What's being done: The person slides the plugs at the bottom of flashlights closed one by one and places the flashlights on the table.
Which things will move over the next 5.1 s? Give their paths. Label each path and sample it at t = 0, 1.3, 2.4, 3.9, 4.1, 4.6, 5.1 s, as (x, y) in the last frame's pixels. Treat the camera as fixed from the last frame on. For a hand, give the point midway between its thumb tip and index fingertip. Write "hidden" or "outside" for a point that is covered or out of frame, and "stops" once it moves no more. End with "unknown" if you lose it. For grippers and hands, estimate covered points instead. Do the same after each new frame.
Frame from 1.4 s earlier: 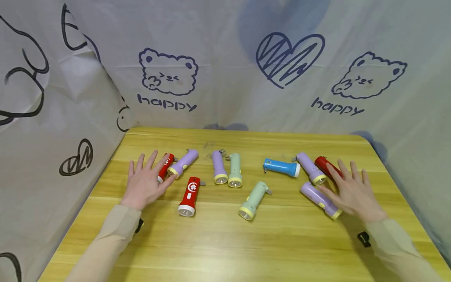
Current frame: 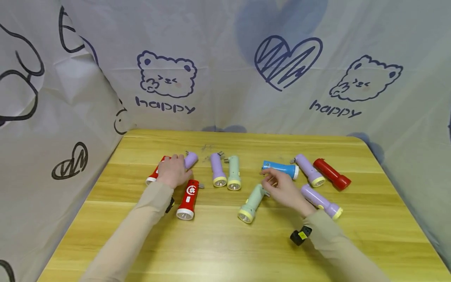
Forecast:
purple flashlight with yellow rim: (186, 164) (192, 164) (218, 181) (223, 181) (223, 181) (224, 179) (225, 176)
left hand: (187, 164) (193, 165) (221, 178) (223, 181) (222, 180) (222, 178) (224, 175)
right hand: (257, 176) (247, 174) (237, 166) (232, 167) stops

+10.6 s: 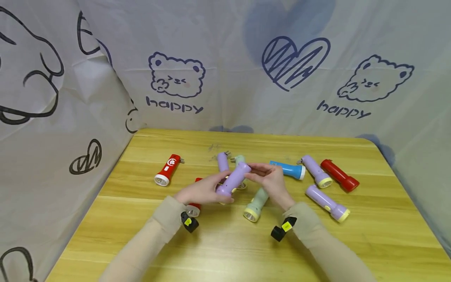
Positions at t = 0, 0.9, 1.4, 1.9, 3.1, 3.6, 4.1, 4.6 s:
purple flashlight with yellow rim: (233, 181) (219, 156) (204, 143) (199, 148) (198, 153) stops
left hand: (233, 184) (218, 160) (205, 146) (200, 150) (199, 153) (195, 153) (196, 149) (221, 159)
right hand: (244, 168) (249, 162) (248, 167) (246, 170) (242, 177) (242, 176) (241, 174) (231, 179)

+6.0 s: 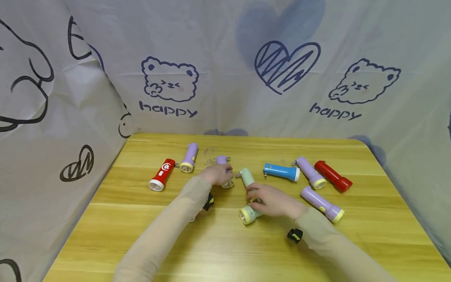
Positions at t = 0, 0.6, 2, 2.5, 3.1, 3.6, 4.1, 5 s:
purple flashlight with yellow rim: (225, 172) (225, 174) (233, 159) (233, 166) (229, 167) (230, 169) stops
pale green flashlight: (250, 184) (259, 190) (261, 196) stops
pale green flashlight: (256, 209) (269, 220) stops
left hand: (230, 170) (231, 172) (230, 153) (235, 168) (234, 168) (230, 171) (228, 172) (227, 173)
right hand: (245, 200) (257, 210) (258, 167) (255, 160) (249, 155) (243, 156) (241, 157) (239, 161)

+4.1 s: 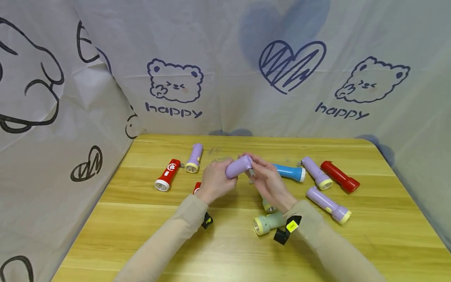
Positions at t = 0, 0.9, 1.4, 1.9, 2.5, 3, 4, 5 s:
purple flashlight with yellow rim: (233, 170) (233, 172) (233, 172) (234, 174) (236, 175) (236, 176) (238, 177) (240, 178)
left hand: (233, 172) (232, 173) (232, 174) (233, 174) (236, 178) (239, 178) stops

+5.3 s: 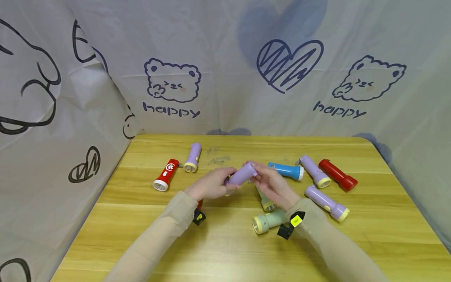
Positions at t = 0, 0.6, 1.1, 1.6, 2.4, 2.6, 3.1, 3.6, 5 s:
purple flashlight with yellow rim: (237, 179) (236, 182) (234, 183) (236, 178) (232, 152) (227, 153) (219, 158) stops
left hand: (238, 180) (236, 184) (233, 186) (233, 182) (231, 154) (227, 154) (221, 158) stops
right hand: (249, 162) (246, 163) (246, 164) (252, 163) (258, 164) (257, 165) (254, 167) (254, 169) (251, 172)

